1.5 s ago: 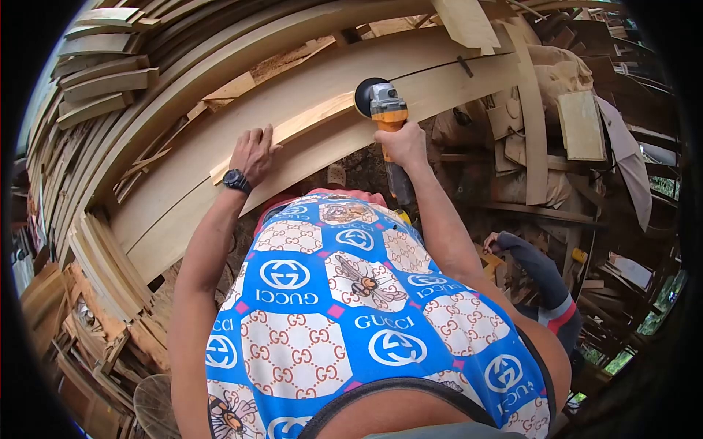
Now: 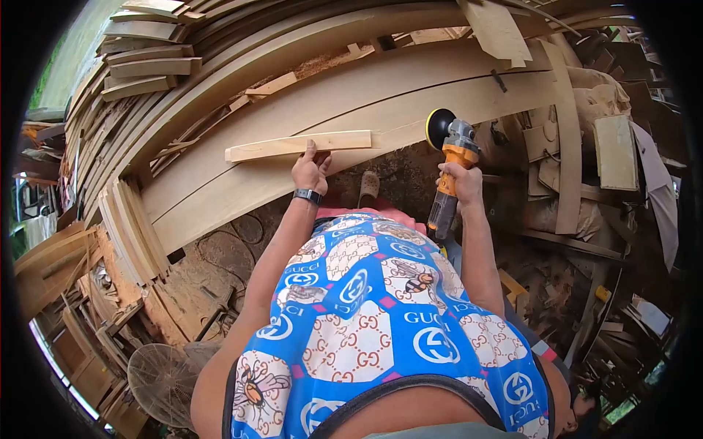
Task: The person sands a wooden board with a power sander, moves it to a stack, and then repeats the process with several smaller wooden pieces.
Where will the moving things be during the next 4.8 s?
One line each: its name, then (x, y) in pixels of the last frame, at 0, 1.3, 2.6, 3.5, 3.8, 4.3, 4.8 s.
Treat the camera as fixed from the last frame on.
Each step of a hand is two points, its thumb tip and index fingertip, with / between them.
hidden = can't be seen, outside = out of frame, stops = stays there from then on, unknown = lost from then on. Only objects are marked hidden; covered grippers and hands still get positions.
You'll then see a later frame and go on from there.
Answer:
orange power sander: (455, 162) (410, 133) (305, 160) (348, 134) (285, 157) (443, 130) (424, 147)
pale curved wooden slat: (299, 144) (312, 137) (303, 137) (304, 138) (309, 136) (316, 133) (317, 127)
left hand: (307, 138)/(315, 140) (272, 161)/(254, 150) (235, 182)/(229, 172) (253, 160)/(247, 145) (218, 167)/(215, 161) (297, 147)/(288, 128) (290, 141)/(283, 134)
right hand: (445, 163)/(445, 162) (399, 141)/(410, 139) (294, 173)/(310, 164) (334, 144)/(354, 140) (285, 171)/(303, 162) (428, 126)/(438, 129) (413, 145)/(418, 148)

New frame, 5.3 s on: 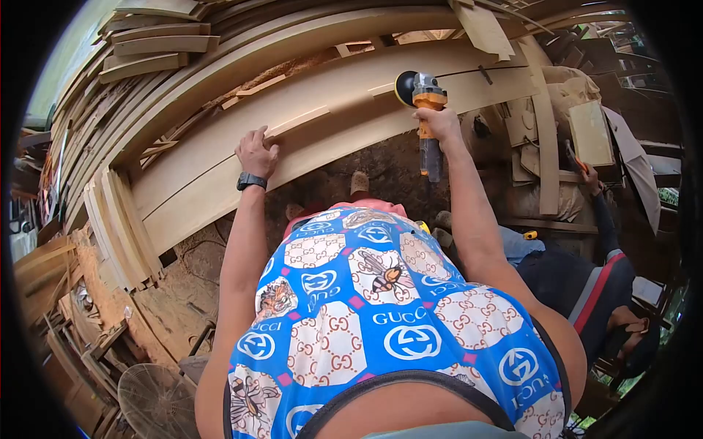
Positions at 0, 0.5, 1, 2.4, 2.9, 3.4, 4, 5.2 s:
orange power sander: (428, 112) (410, 116) (383, 127) (311, 141) (294, 146) (294, 144) (391, 121) (330, 138)
pale curved wooden slat: (319, 115) (314, 123) (334, 112) (320, 120) (320, 120) (320, 120) (318, 116) (324, 118)
left hand: (280, 141)/(267, 122) (282, 133)/(273, 121) (291, 137)/(277, 123) (225, 185)/(208, 174) (221, 189)/(206, 181) (219, 187)/(205, 179) (276, 149)/(262, 133) (254, 149)/(251, 131)
right hand: (418, 113)/(424, 115) (399, 121)/(407, 124) (378, 137)/(389, 136) (306, 152)/(318, 146) (288, 158)/(302, 152) (290, 158)/(302, 153) (381, 128)/(393, 124) (324, 149)/(335, 140)

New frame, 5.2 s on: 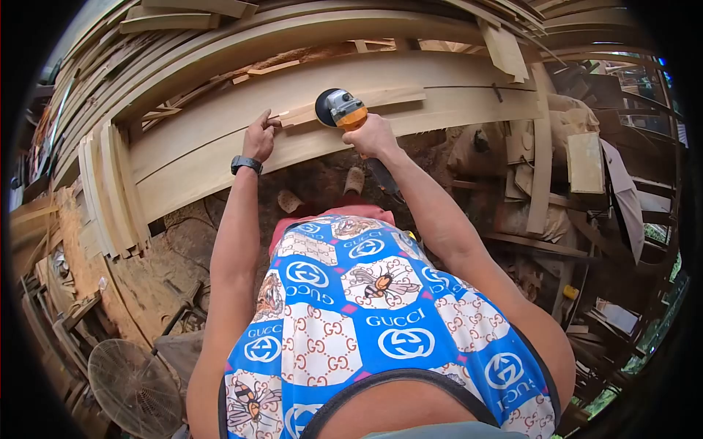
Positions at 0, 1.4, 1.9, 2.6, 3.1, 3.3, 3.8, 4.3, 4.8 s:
orange power sander: (354, 124) (449, 123) (455, 117) (441, 105) (441, 105) (450, 110) (445, 127) stops
pale curved wooden slat: (349, 104) (363, 100) (362, 95) (356, 91) (357, 90) (358, 96) (364, 105) stops
left hand: (270, 124)/(270, 106) (352, 110)/(341, 90) (340, 102)/(347, 82) (345, 99)/(346, 85) (344, 98)/(345, 85) (342, 105)/(344, 92) (340, 120)/(356, 98) stops
right hand: (347, 133)/(357, 127) (441, 122)/(450, 125) (448, 116)/(454, 119) (434, 105)/(441, 110) (433, 104)/(440, 110) (443, 108)/(449, 115) (439, 125)/(447, 131) stops

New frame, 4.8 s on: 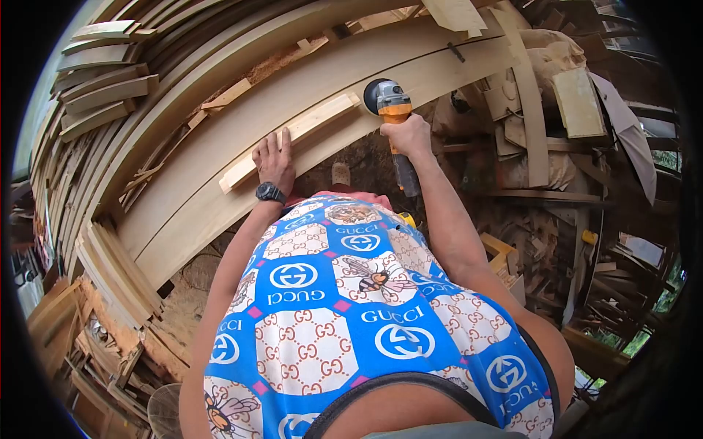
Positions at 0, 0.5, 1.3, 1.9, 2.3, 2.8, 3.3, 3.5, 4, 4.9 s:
orange power sander: (395, 122) (394, 111) (372, 99) (381, 98) (396, 115) (386, 123) (384, 120) (388, 115) (390, 115) (369, 132)
pale curved wooden slat: (289, 136) (281, 127) (273, 125) (275, 123) (287, 137) (284, 135) (283, 135) (283, 135) (283, 135) (120, 275)
left hand: (282, 151)/(285, 125) (277, 136)/(275, 116) (269, 133)/(278, 107) (272, 131)/(279, 108) (285, 148)/(289, 126) (281, 148)/(289, 124) (278, 145)/(287, 121) (277, 146)/(286, 121) (279, 144)/(286, 122) (112, 280)/(103, 282)
right hand: (384, 125)/(401, 124) (384, 114)/(398, 115) (362, 103)/(377, 100) (369, 103)/(383, 101) (386, 117)/(400, 118) (376, 127)/(392, 123) (374, 125)/(390, 123) (378, 120)/(393, 121) (379, 119)/(393, 120) (356, 132)/(357, 113)

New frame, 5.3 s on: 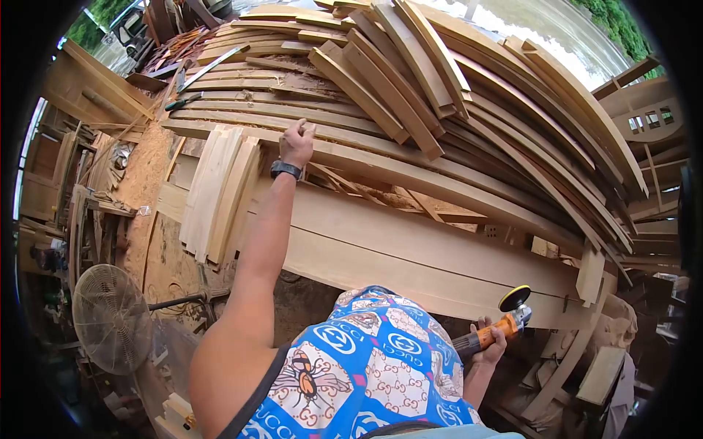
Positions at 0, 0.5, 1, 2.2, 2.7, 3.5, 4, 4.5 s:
orange power sander: (495, 329) (489, 344) (503, 338) (519, 315) (487, 311) (455, 301) (516, 319) (503, 315)
yellowish curved wooden slat: (359, 94) (348, 119) (437, 283) (469, 280) (470, 281) (470, 281) (459, 277) (446, 270)
left hand: (315, 124)/(305, 121) (349, 113)/(351, 123) (412, 287)/(421, 270) (435, 278)/(439, 261) (400, 269)/(397, 250) (388, 275)/(386, 261) (415, 265)/(403, 265) (414, 265)/(404, 264)
right hand: (495, 324)/(499, 314) (487, 337)/(484, 334) (498, 333)/(500, 331) (516, 315)/(519, 316) (481, 312)/(487, 310) (447, 305)/(456, 303) (510, 317)/(514, 320) (497, 313)/(502, 315)

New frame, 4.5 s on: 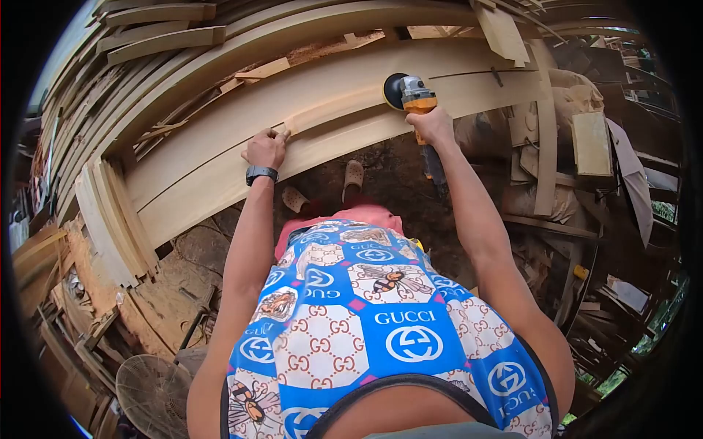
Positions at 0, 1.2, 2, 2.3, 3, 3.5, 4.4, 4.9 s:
orange power sander: (421, 114) (459, 111) (451, 114) (448, 109) (354, 122) (330, 129) (473, 104) (462, 96)
yellowish curved wooden slat: (324, 111) (361, 100) (340, 102) (342, 101) (346, 101) (345, 101) (353, 98) (362, 92)
left hand: (285, 129)/(277, 136) (312, 121)/(299, 108) (293, 125)/(288, 112) (285, 123)/(287, 112) (285, 123)/(286, 116) (286, 121)/(288, 117) (279, 126)/(283, 116) (367, 102)/(362, 77)
right hand: (410, 115)/(422, 116) (451, 107)/(461, 113) (440, 110)/(452, 113) (437, 106)/(447, 109) (345, 130)/(357, 121) (323, 140)/(335, 131) (463, 102)/(471, 106) (456, 96)/(462, 99)

